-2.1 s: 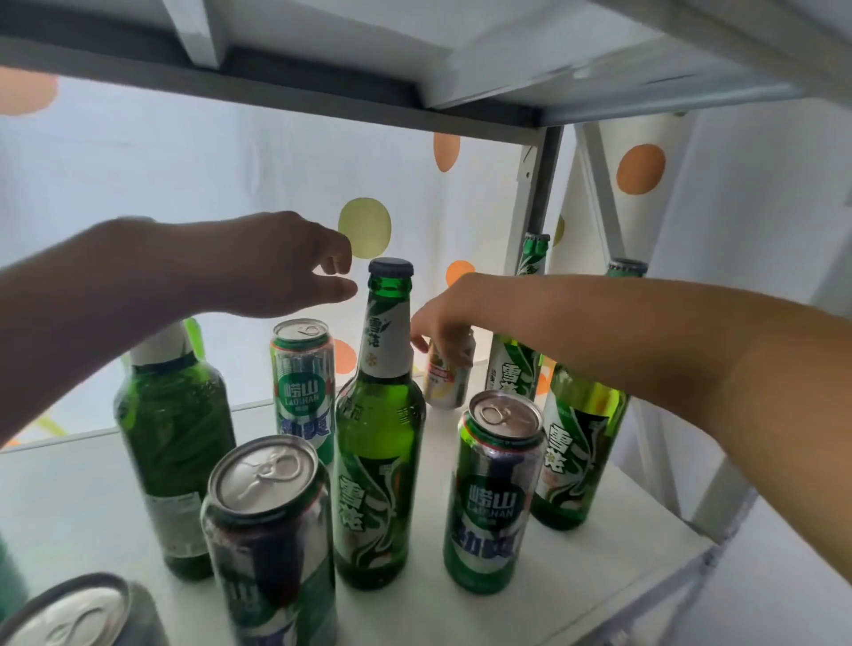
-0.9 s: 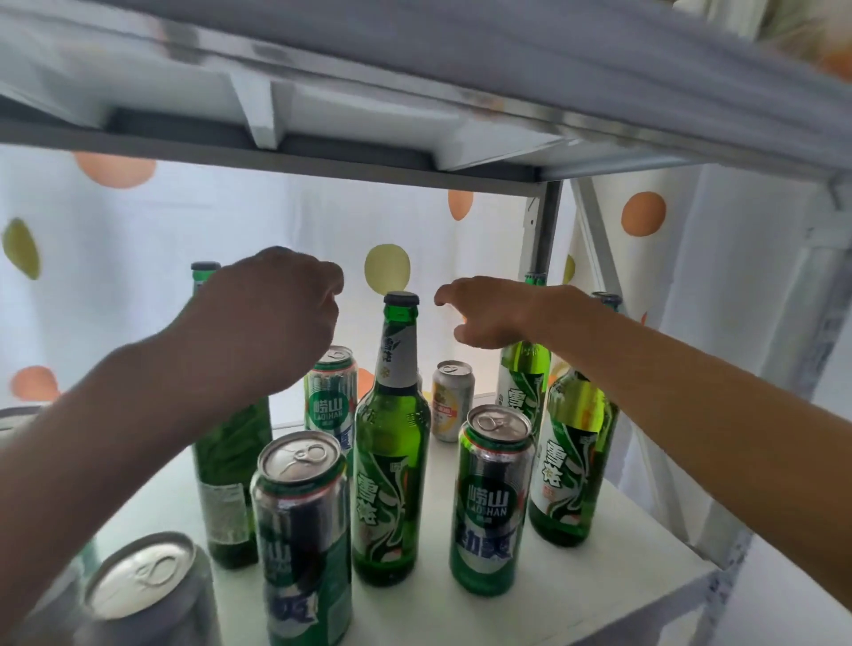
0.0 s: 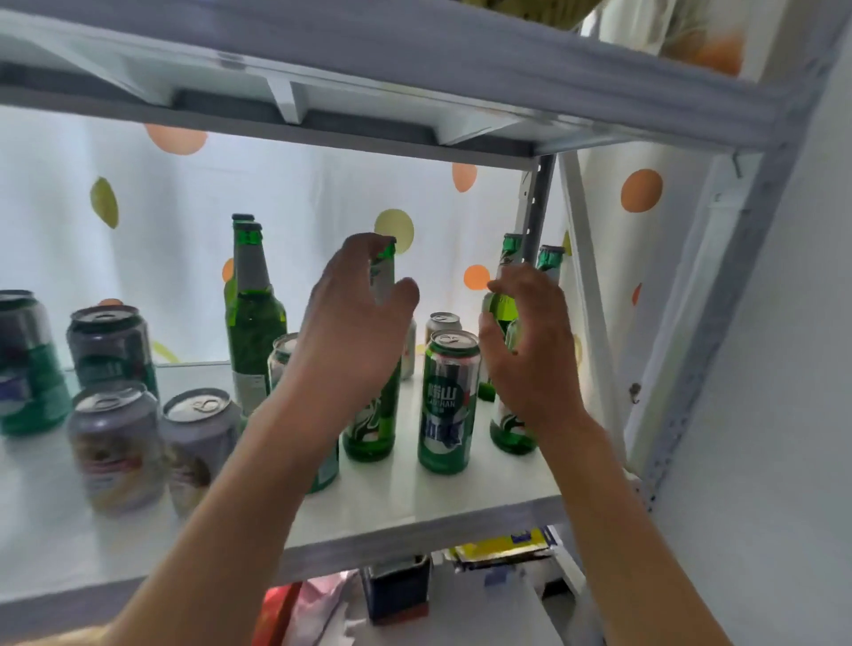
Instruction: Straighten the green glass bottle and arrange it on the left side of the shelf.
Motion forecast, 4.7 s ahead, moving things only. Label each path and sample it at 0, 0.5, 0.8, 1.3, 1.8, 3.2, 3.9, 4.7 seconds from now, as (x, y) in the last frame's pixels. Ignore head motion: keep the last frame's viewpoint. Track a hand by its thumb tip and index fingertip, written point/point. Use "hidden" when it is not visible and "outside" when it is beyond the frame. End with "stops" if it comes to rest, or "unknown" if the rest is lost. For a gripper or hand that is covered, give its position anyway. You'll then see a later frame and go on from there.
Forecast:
green glass beer bottle: (375, 386) (370, 345) (367, 349) (382, 356) (389, 369) (286, 384) hidden hidden
green glass beer bottle: (527, 360) (534, 355) (527, 352) (528, 352) (526, 356) (517, 379) outside hidden
left hand: (401, 274)/(390, 231) (410, 360)/(355, 306) (402, 401)/(336, 349) (421, 413)/(358, 356) (436, 429)/(367, 380) (383, 482)/(313, 430) unknown
right hand: (489, 313)/(493, 284) (502, 353)/(560, 336) (495, 374)/(546, 358) (497, 377)/(532, 367) (494, 383)/(532, 368) (456, 436)/(526, 382) unknown

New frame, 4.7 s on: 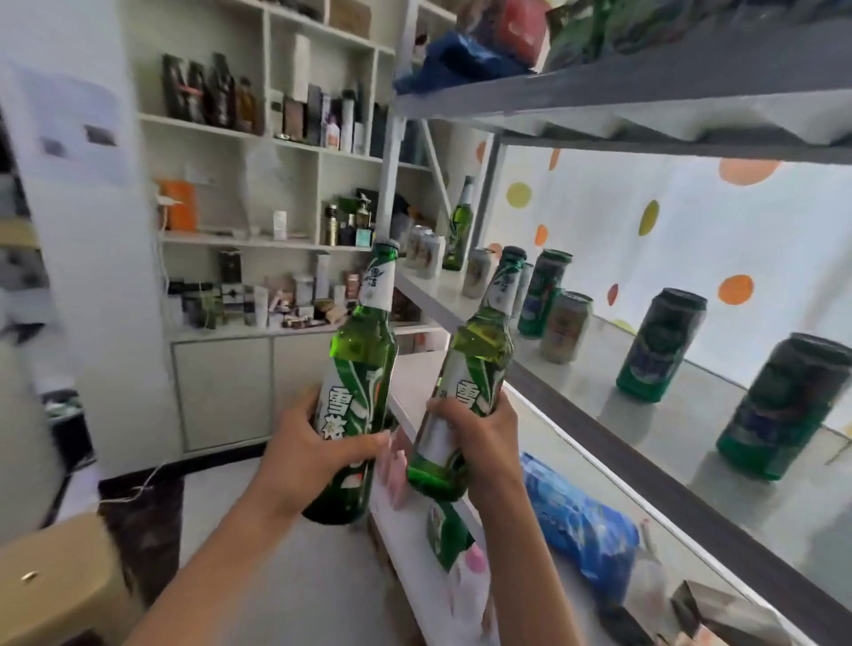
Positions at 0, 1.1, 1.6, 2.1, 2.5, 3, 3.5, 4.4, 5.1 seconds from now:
green glass beer bottle: (355, 393) (412, 198) (460, 199) (489, 211) (490, 221) (488, 240) (485, 241) (476, 235) (474, 234)
green glass beer bottle: (465, 384) (458, 214) (494, 199) (521, 208) (514, 218) (510, 236) (504, 245) (497, 244) (489, 240)
left hand: (390, 448)/(366, 401) (421, 184)/(427, 199) (466, 175)/(471, 194) (492, 199)/(497, 210) (489, 229)/(491, 227) (480, 244)/(489, 245) (476, 247)/(484, 244) (453, 226)/(450, 198) (465, 231)/(463, 202)
right hand: (426, 406)/(449, 389) (443, 195)/(449, 207) (484, 164)/(492, 187) (506, 189)/(518, 208) (495, 214)/(511, 218) (494, 234)/(511, 239) (492, 248)/(503, 247) (485, 247)/(497, 247) (477, 244)/(489, 242)

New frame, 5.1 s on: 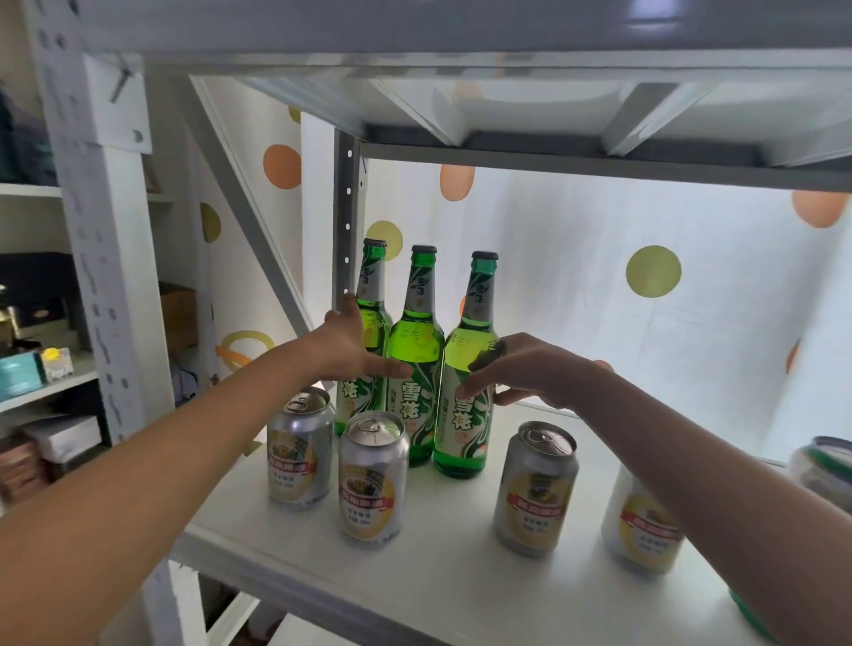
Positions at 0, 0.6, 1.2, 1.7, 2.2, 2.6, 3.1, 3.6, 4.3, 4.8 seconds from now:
green glass beer bottle: (467, 373) (463, 372) (479, 353) stops
left hand: (414, 371)/(349, 291) (408, 369)/(355, 302) (446, 382)/(425, 280) outside unknown
right hand: (460, 396)/(467, 377) (449, 394)/(464, 375) (472, 366)/(510, 335) outside unknown

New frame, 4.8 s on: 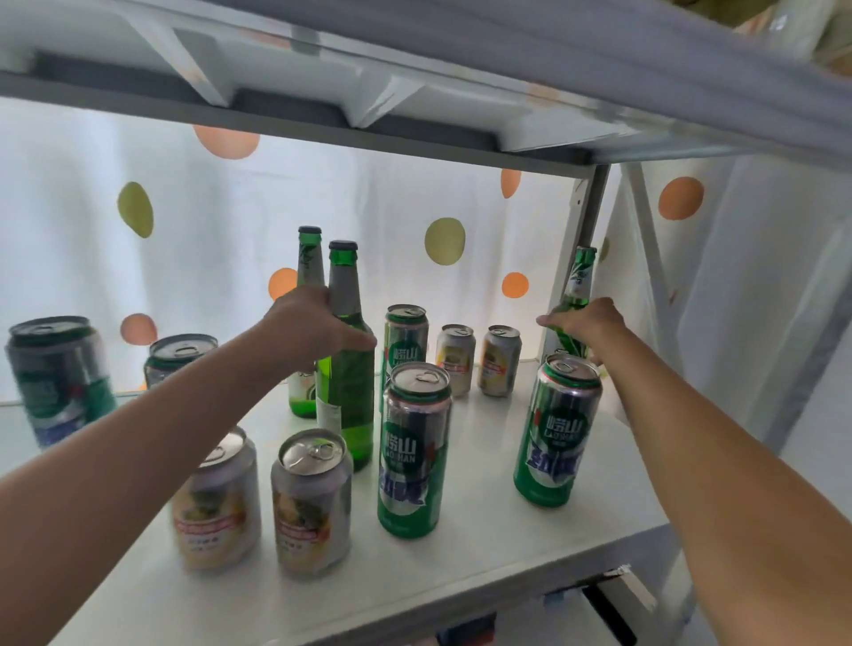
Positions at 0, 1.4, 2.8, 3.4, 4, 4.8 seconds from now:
dark green glass beer bottle: (345, 362) (345, 283) hidden hidden hidden hidden
green glass beer bottle: (570, 322) (524, 268) hidden hidden hidden hidden
left hand: (377, 342)/(356, 324) (377, 332)/(357, 282) unknown
right hand: (535, 320)/(590, 311) (509, 309)/(525, 257) unknown

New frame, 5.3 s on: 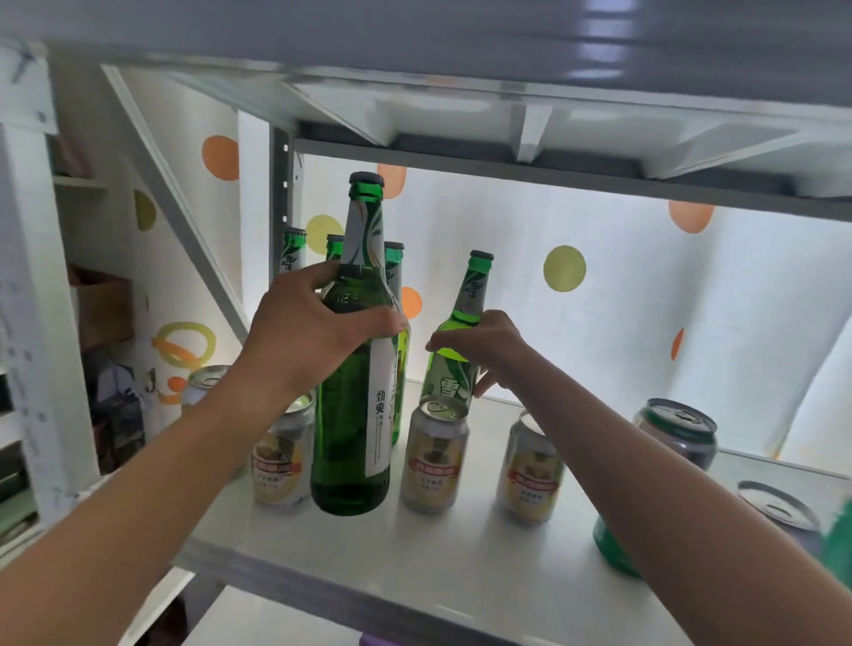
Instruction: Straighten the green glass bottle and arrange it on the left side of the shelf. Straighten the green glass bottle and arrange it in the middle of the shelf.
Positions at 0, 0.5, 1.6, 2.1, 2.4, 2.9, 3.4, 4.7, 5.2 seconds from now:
dark green glass beer bottle: (358, 360) (334, 372) (494, 356) (529, 342) (532, 308) (523, 306) (494, 335) (498, 368) (498, 368)
green glass beer bottle: (455, 353) (436, 357) stops
left hand: (406, 313)/(383, 276) (383, 321)/(356, 288) (508, 258)/(529, 268) (519, 253)/(515, 257) (446, 261)/(459, 245) (454, 260)/(455, 235) (472, 269)/(454, 255) (497, 328)/(477, 259) outside
right hand: (423, 354)/(451, 348) (409, 329)/(440, 331) (511, 331)/(446, 367) (547, 323)/(505, 329) (534, 297)/(521, 306) (514, 309)/(516, 307) (485, 348)/(486, 338) (530, 329)/(534, 311) outside

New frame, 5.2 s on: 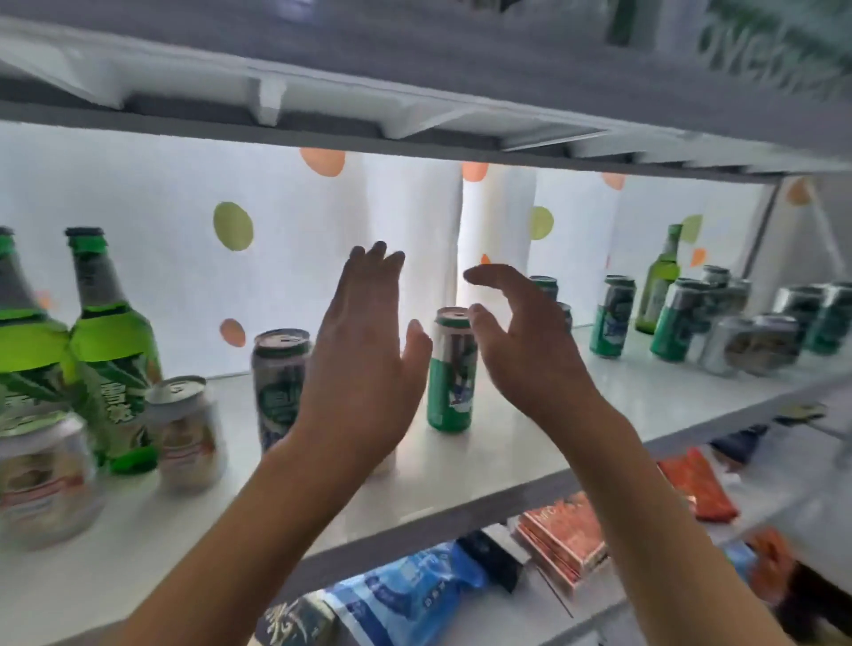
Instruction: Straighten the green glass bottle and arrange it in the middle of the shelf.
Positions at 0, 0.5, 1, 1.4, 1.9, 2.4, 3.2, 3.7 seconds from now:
green glass beer bottle: (659, 282) (659, 282) (659, 282) (659, 282) (659, 282) (662, 272) (652, 225) (567, 231)
left hand: (411, 319)/(393, 250) (754, 397)/(741, 337) (773, 366)/(760, 325) (704, 289)/(692, 261) (658, 322)/(675, 291) (666, 325)/(674, 291) (690, 283)/(684, 252) (624, 292)/(601, 254)
right hand: (475, 304)/(460, 271) (812, 379)/(797, 352) (798, 351)/(789, 332) (750, 272)/(741, 261) (683, 256)/(690, 262) (652, 287)/(664, 274) (656, 244)/(659, 216) (571, 254)/(569, 212)

